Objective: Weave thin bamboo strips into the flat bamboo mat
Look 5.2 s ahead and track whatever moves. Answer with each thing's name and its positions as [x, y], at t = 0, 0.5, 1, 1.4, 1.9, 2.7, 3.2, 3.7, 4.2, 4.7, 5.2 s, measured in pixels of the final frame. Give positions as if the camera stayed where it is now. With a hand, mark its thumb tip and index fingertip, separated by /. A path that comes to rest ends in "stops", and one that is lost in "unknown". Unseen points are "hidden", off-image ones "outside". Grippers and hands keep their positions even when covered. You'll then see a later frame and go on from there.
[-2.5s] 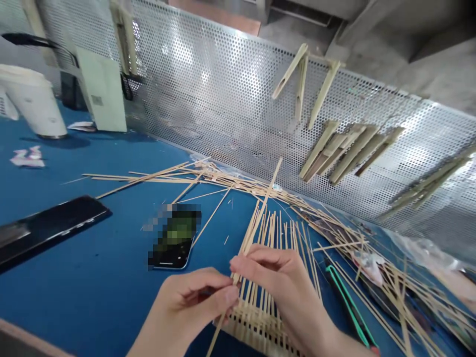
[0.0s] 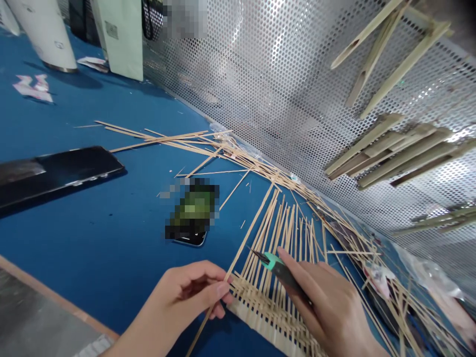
thin bamboo strip: [230, 272] [227, 276] [227, 280] [224, 282] [222, 275] [217, 277] stops
green and black utility knife: [286, 277] [277, 267] [277, 276] [277, 276] [276, 287] [265, 277] [272, 262] [259, 285] [267, 266] [266, 267] [273, 258]
left hand: [233, 284]/[232, 289] [230, 286]/[231, 295] [228, 292]/[229, 303] [227, 288]/[229, 301] [226, 282]/[227, 294] [225, 277]/[221, 301] [224, 279]/[222, 295] [223, 278]/[220, 298] [223, 280]/[222, 299] [221, 280]/[219, 300] [221, 282]/[221, 303]
right hand: [295, 283]/[282, 250] [280, 277]/[269, 243] [273, 291]/[265, 254] [273, 292]/[267, 255] [275, 297]/[264, 260] [274, 284]/[262, 259] [277, 268]/[269, 240] [270, 287]/[257, 257] [269, 274]/[257, 245] [268, 277]/[255, 245] [269, 274]/[261, 240]

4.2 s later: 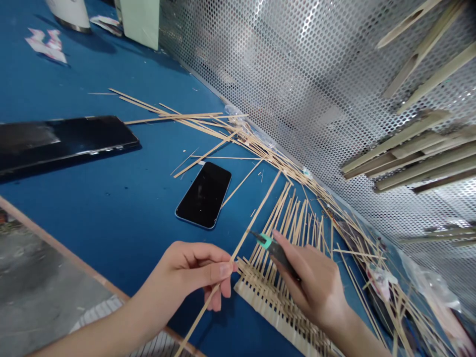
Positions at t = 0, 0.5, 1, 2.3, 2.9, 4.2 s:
green and black utility knife: [279, 256] [278, 257] [286, 249] [275, 263] [276, 257] [269, 266]
left hand: [237, 265]/[236, 283] [235, 265]/[233, 283] [235, 266]/[235, 286] [234, 261]/[227, 294] [233, 262]/[230, 288] [234, 258]/[226, 285]
right hand: [280, 264]/[272, 235] [278, 267]/[270, 234] [280, 264]/[276, 230] [276, 270]/[269, 236] [276, 267]/[270, 234] [274, 273]/[265, 241]

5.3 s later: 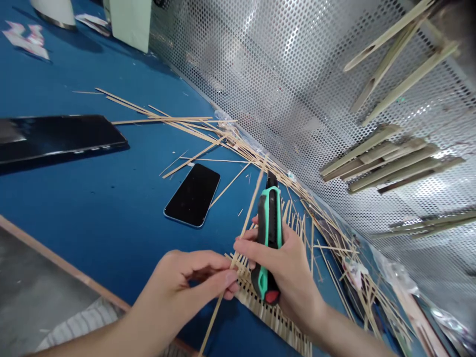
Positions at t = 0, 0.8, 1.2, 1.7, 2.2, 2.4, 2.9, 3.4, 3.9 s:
thin bamboo strip: [234, 262] [234, 268] [235, 260] [227, 253] [227, 251] [228, 249] [227, 250] [234, 252] [241, 256]
green and black utility knife: [269, 238] [301, 197] [302, 192] [293, 223] [295, 223] [291, 228] [288, 225] [325, 199] [309, 208]
left hand: [236, 273]/[239, 286] [231, 277]/[233, 294] [255, 240]/[266, 249] [246, 246]/[249, 262] [244, 248]/[245, 269] [244, 251]/[244, 274] [242, 249]/[242, 271] [243, 258]/[244, 276] [250, 270]/[250, 285]
right hand: [236, 239]/[249, 223] [279, 183]/[286, 179] [286, 176]/[290, 173] [285, 232]/[282, 218] [286, 233]/[283, 219] [286, 233]/[282, 220] [285, 227]/[282, 216] [316, 190]/[310, 191] [281, 207]/[289, 192]

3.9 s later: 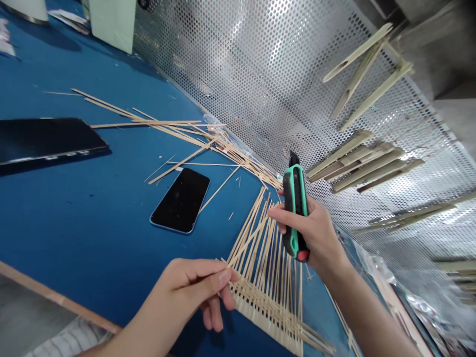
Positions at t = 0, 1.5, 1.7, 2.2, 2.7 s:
thin bamboo strip: [232, 261] [241, 264] [244, 273] [240, 267] [240, 269]
green and black utility knife: [295, 209] [293, 224] [303, 217] [285, 238] [288, 232]
left hand: [241, 273]/[241, 289] [252, 269]/[254, 281] [249, 271]/[256, 297] [242, 273]/[246, 291] [242, 278]/[247, 291]
right hand: [269, 209]/[277, 195] [271, 212]/[276, 206] [285, 202]/[289, 196] [264, 230]/[266, 222] [266, 220]/[275, 217]

